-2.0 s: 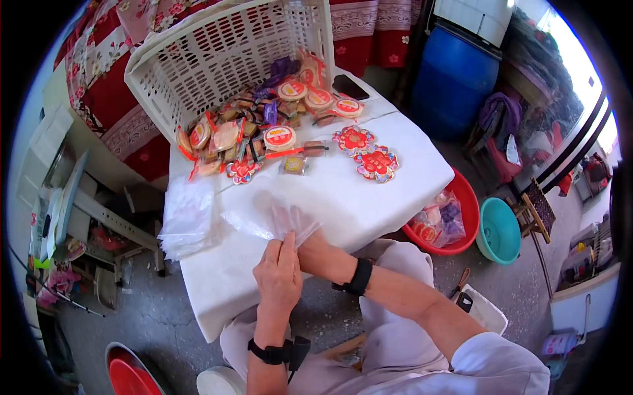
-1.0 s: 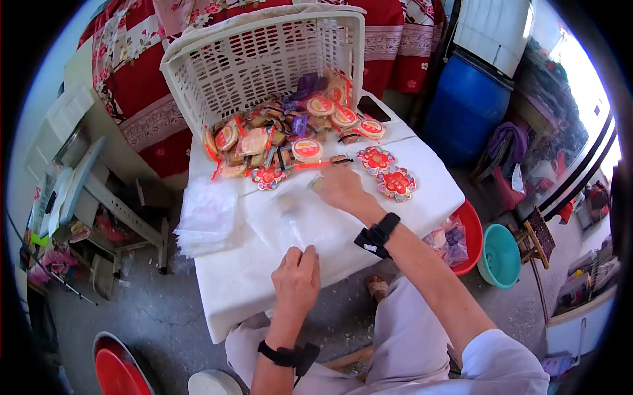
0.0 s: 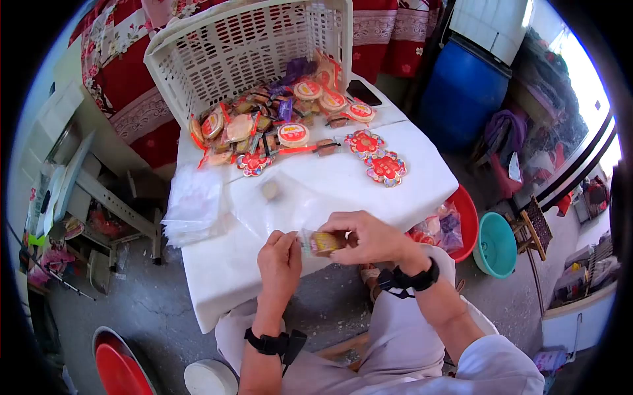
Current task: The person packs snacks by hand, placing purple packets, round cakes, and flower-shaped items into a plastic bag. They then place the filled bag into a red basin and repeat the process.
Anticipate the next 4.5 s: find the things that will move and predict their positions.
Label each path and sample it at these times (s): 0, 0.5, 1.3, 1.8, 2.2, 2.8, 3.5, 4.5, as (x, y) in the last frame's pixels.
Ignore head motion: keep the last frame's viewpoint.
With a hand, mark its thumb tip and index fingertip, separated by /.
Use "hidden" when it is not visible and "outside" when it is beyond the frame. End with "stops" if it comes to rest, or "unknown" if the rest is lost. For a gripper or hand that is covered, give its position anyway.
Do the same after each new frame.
small square wrapped cake: (324, 242) (315, 237) (268, 225) (257, 207) (250, 209) (240, 212) stops
small square wrapped cake: (325, 147) (325, 147) (325, 147) (325, 147) (325, 147) (324, 148) (326, 208) (286, 216)
left hand: (293, 241)/(296, 234) (300, 240)/(299, 226) (280, 238)/(278, 227) (285, 242)/(284, 229) (283, 244)/(280, 227) (287, 246)/(284, 234) (285, 241)/(283, 241) (288, 244)/(286, 229)
right hand: (335, 254)/(321, 236) (318, 244)/(321, 230) (292, 250)/(290, 247) (279, 241)/(276, 232) (282, 245)/(284, 240) (332, 158)/(327, 153) (330, 191)/(318, 197) (299, 259)/(296, 244)

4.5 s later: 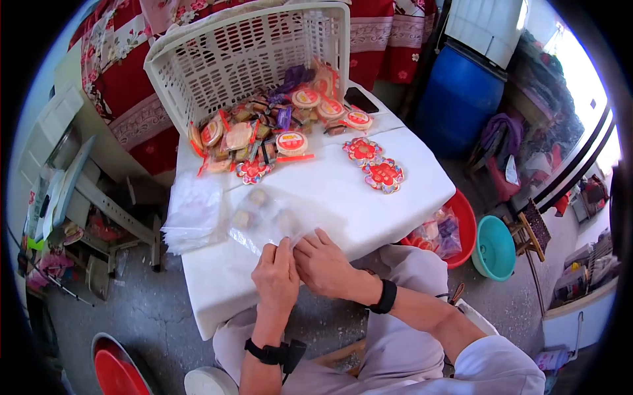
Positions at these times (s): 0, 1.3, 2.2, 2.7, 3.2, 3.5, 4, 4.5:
clear plastic bag: (282, 219) (269, 222) stops
small square wrapped cake: (286, 223) (271, 209) stops
small square wrapped cake: hidden hidden hidden (298, 227) (305, 243) (270, 235) (260, 234) (260, 234)
left hand: (288, 251)/(286, 236) (280, 264)/(272, 244) (284, 266)/(283, 264) (278, 255)/(278, 250) (286, 256)/(284, 245) (287, 259)/(285, 246) (281, 262)/(280, 247) (298, 271)/(286, 246)
right hand: (299, 265)/(296, 251) (286, 254)/(289, 241) (260, 152)/(264, 149) (309, 230)/(308, 233) (305, 245)/(307, 243) (287, 240)/(287, 243) (294, 246)/(290, 248) (311, 211)/(324, 209)

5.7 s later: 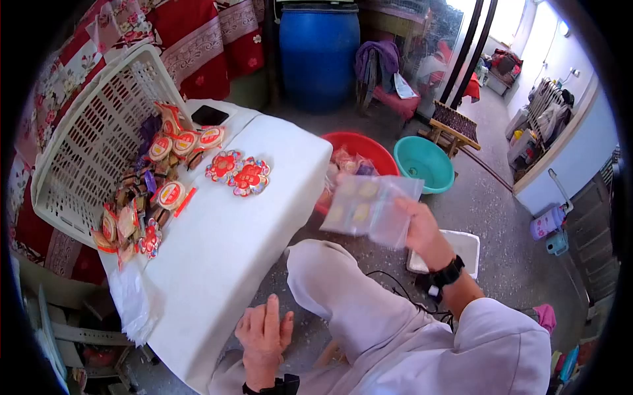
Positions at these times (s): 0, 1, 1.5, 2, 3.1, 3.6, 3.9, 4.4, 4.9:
clear plastic bag: hidden hidden (129, 300) (144, 300) (177, 278) (180, 271) (184, 266) (183, 273) (180, 274)
left hand: (290, 310)/(274, 294) (180, 310)/(179, 308) (138, 340)/(141, 337) (160, 321)/(151, 316) (211, 279)/(211, 287) (202, 288)/(201, 288) (215, 291)/(211, 283) (211, 298)/(207, 292) (210, 295)/(206, 289)
right hand: (399, 198)/(381, 186) (202, 249)/(200, 251) (146, 305)/(149, 301) (166, 283)/(167, 278) (206, 268)/(219, 274) (221, 271)/(231, 267) (208, 242)/(218, 242) (190, 225)/(193, 218) (165, 226)/(164, 218)

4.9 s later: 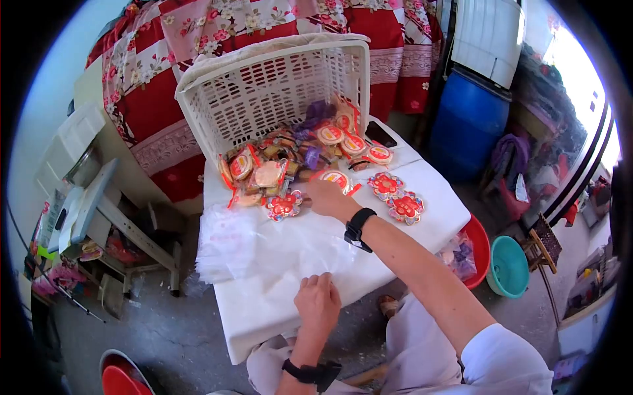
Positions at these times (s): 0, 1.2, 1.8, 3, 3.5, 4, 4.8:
clear plastic bag: (312, 249) (332, 248) (323, 248) (308, 252) (314, 253) stops
small square wrapped cake: (305, 200) (351, 259) (321, 251) (299, 235) stops
small square wrapped cake: hidden hidden hidden hidden hidden (360, 251) (367, 277)
left hand: (329, 282)/(329, 275) (345, 275)/(346, 265) (335, 274)/(335, 264) (318, 282)/(317, 274) (327, 288)/(324, 282) (329, 286)/(329, 277) (327, 276)/(326, 276)
right hand: (308, 201)/(310, 194) (357, 256)/(354, 256) (345, 279)/(336, 269) (332, 228)/(337, 232) (299, 181)/(303, 176) (359, 227)/(336, 233) (358, 275)/(361, 260)

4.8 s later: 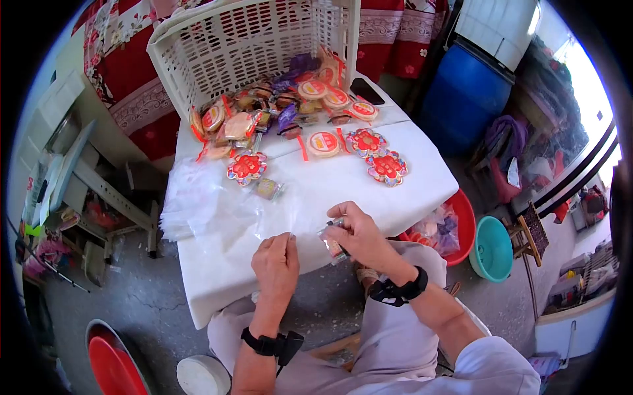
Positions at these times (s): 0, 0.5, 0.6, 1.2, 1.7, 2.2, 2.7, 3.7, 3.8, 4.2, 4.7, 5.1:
small square wrapped cake: (334, 240) (325, 230) (323, 239) (279, 225) (266, 212) (256, 214) (247, 212) stops
small square wrapped cake: (291, 130) (291, 130) (291, 130) (291, 130) (291, 130) (291, 130) (291, 130) (285, 131) (287, 132) (288, 130) (319, 237) (300, 223)
left hand: (290, 236)/(290, 236) (294, 235)/(291, 241) (290, 234)/(288, 239) (290, 239)/(289, 225) (292, 244)/(290, 230) (287, 243)/(285, 228) (291, 247)/(289, 233) (299, 256)/(296, 245) (299, 255)/(297, 244) (301, 249)/(298, 245) (288, 239)/(287, 240) (295, 242)/(293, 231)
right hand: (325, 237)/(330, 221) (329, 234)/(322, 219) (332, 237)/(321, 223) (306, 249)/(299, 239) (295, 240)/(287, 234) (277, 235)/(268, 211) (267, 230)/(254, 207) (292, 138)/(293, 138) (288, 131)/(289, 131) (287, 135)/(294, 132) (320, 235)/(324, 229) (323, 220)/(323, 217)

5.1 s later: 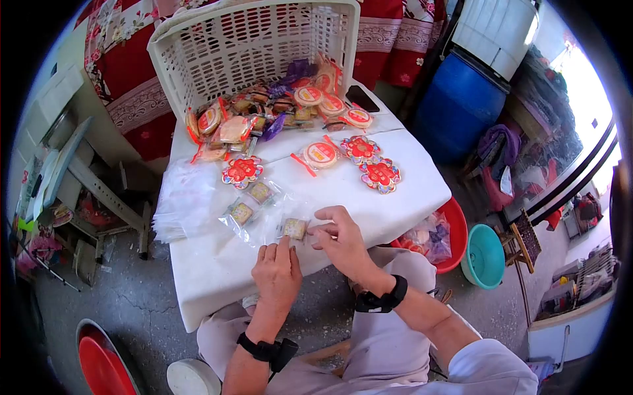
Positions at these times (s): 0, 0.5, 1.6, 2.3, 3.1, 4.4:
small square wrapped cake: (294, 228) (281, 232) (278, 209) stops
small square wrapped cake: hidden hidden hidden hidden (317, 130) (283, 250)
left hand: (288, 247)/(286, 236) (288, 251)/(287, 235) (277, 262)/(272, 242) (281, 262)/(279, 246) (285, 258)/(280, 245) (275, 248)/(273, 241)
right hand: (316, 226)/(316, 222) (303, 260)/(294, 245) (286, 255)/(278, 233) (306, 119)/(312, 118) (320, 117)/(312, 123) (299, 265)/(290, 256)

